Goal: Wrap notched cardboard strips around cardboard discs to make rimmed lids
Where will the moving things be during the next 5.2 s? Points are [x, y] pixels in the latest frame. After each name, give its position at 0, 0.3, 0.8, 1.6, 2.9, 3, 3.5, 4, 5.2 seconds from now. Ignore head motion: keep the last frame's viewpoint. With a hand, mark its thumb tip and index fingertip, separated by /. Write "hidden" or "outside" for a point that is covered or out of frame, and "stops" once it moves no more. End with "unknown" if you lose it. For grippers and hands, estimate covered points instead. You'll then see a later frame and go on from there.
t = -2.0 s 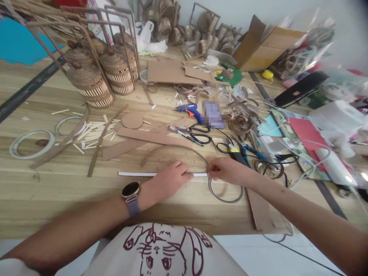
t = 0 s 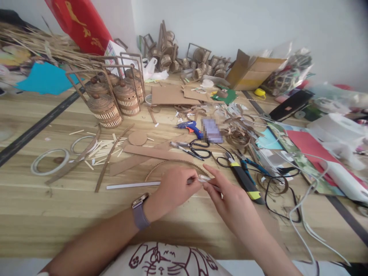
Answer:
white double-sided tape roll: [209, 179] [211, 178] [222, 176] [217, 177] [215, 176] [215, 175] [214, 181] [227, 191] [229, 193]
notched cardboard strip with tape: [154, 184] [153, 184] [198, 181] [195, 181] [192, 176] [193, 176] [185, 180] [138, 219] [220, 181]
left hand: [194, 180]/[193, 190] [194, 181]/[195, 188] [201, 178]/[197, 192] [194, 173]/[191, 188] [189, 178]/[188, 190] [188, 175]/[185, 186] [207, 187]/[204, 171] [184, 180]/[187, 165] [160, 193]/[166, 202]
right hand: [208, 182]/[202, 168] [209, 184]/[204, 174] [209, 184]/[208, 183] [206, 192]/[199, 189] [202, 190]/[196, 188] [203, 191]/[196, 187] [212, 192]/[213, 189] [221, 204]/[220, 204] [199, 184]/[194, 185]

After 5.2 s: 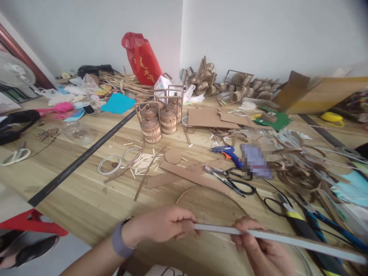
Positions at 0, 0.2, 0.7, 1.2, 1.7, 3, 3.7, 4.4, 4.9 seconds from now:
notched cardboard strip with tape: [276, 237] [272, 217] [234, 215] [268, 222] [266, 256] [232, 250] [242, 270] [247, 275] outside
left hand: [193, 225]/[198, 238] [168, 166]/[173, 170] [217, 195]/[214, 196] [190, 199]/[194, 197] [196, 213]/[204, 201] [201, 229]/[201, 234] [200, 232]/[201, 239] [203, 235]/[199, 242] [204, 237]/[201, 245]
right hand: [243, 230]/[235, 229] [258, 213]/[251, 212] [231, 215]/[224, 213] [251, 214]/[242, 211] [206, 224]/[200, 216] [210, 227]/[203, 229] [213, 227]/[207, 219] [212, 231]/[209, 224] [212, 232]/[211, 229]

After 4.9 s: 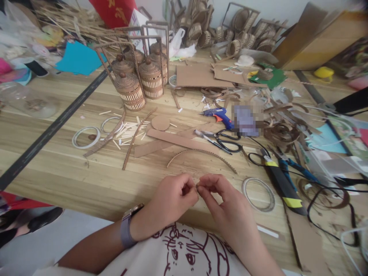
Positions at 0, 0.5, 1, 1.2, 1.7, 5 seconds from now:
notched cardboard strip with tape: [235, 214] [236, 215] [237, 214] [237, 212] [239, 207] [179, 190]
left hand: [194, 191]/[192, 197] [193, 190]/[191, 196] [193, 189]/[189, 195] [194, 190]/[190, 196] [195, 194]/[194, 198] [135, 168]/[137, 167]
right hand: [202, 186]/[201, 184] [203, 186]/[199, 185] [205, 186]/[203, 183] [206, 187]/[204, 189] [209, 190]/[208, 190] [231, 273]/[228, 270]

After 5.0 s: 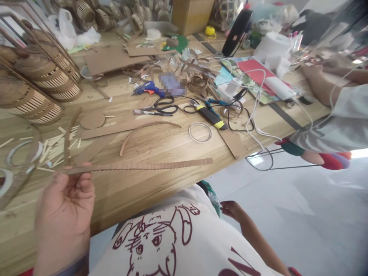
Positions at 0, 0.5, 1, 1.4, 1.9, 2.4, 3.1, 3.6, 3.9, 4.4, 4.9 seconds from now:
notched cardboard strip with tape: [138, 166] [142, 164] [166, 148] [164, 142] [180, 140] [183, 141] [183, 135] [179, 135] stops
round cardboard disc: [93, 120] [93, 120] [93, 120] [93, 120] [93, 120] [98, 118] [129, 145] [138, 150] stops
left hand: [72, 174]/[70, 170] [82, 168]/[79, 165] [109, 155]/[110, 160] [116, 150]/[118, 156] [97, 121]/[84, 122] [104, 124]/[93, 122] [122, 144]/[121, 146] [133, 155]/[135, 152] [135, 155]/[137, 152] [136, 155]/[139, 153] [132, 159]/[140, 153]
right hand: [218, 198]/[217, 198] [210, 186]/[210, 185] [205, 186]/[209, 193] [137, 149]/[138, 150] [150, 144]/[152, 152] [150, 146]/[153, 153] [150, 145]/[153, 151] [151, 147]/[155, 151] [151, 147]/[155, 151] [150, 146]/[154, 151] [144, 150]/[143, 149]

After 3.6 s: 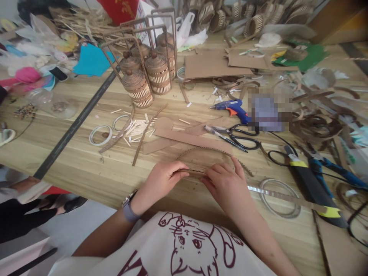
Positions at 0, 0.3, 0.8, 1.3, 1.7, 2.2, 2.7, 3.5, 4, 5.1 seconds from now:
notched cardboard strip with tape: [252, 189] [252, 189] [252, 189] [254, 190] [255, 186] [260, 187] [249, 186] [246, 184] [232, 177] [276, 168]
round cardboard disc: [194, 172] [194, 173] [196, 174] [195, 175] [195, 174] [201, 173] [201, 174] [210, 169] [207, 168] [192, 159]
left hand: [187, 172]/[190, 172] [188, 173]/[191, 172] [188, 174]/[192, 174] [183, 174]/[193, 175] [185, 176]/[186, 169] [189, 174]/[189, 176] [188, 171]/[190, 176] [189, 174]/[195, 164] [201, 176]/[200, 170] [196, 166]/[196, 162]
right hand: [205, 173]/[207, 180] [205, 173]/[206, 179] [204, 172]/[206, 179] [201, 179]/[199, 175] [208, 175]/[207, 179] [212, 176]/[213, 179] [212, 173]/[215, 180] [215, 171]/[217, 179] [209, 173]/[201, 169] [215, 170]/[212, 167]

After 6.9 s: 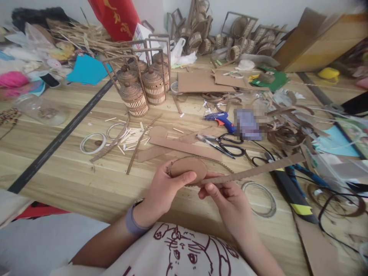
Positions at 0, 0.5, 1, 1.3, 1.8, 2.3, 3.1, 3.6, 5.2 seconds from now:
notched cardboard strip with tape: [244, 175] [243, 175] [240, 173] [233, 177] [221, 182] [214, 186] [210, 194] [206, 206] [203, 209]
round cardboard disc: [189, 169] [188, 172] [190, 178] [193, 180] [194, 184] [193, 185] [194, 188] [194, 194] [193, 200]
left hand: [197, 173]/[194, 168] [195, 174]/[192, 169] [198, 181]/[195, 175] [200, 184]/[193, 179] [199, 189]/[192, 189] [201, 188]/[194, 184] [200, 191]/[196, 186] [201, 188]/[198, 189] [202, 185]/[205, 190]
right hand: [205, 181]/[201, 182] [210, 181]/[208, 179] [208, 184]/[208, 184] [208, 187]/[208, 194] [207, 191]/[206, 199] [214, 185]/[209, 183] [211, 190]/[207, 191] [217, 187]/[213, 183] [212, 188]/[212, 185]

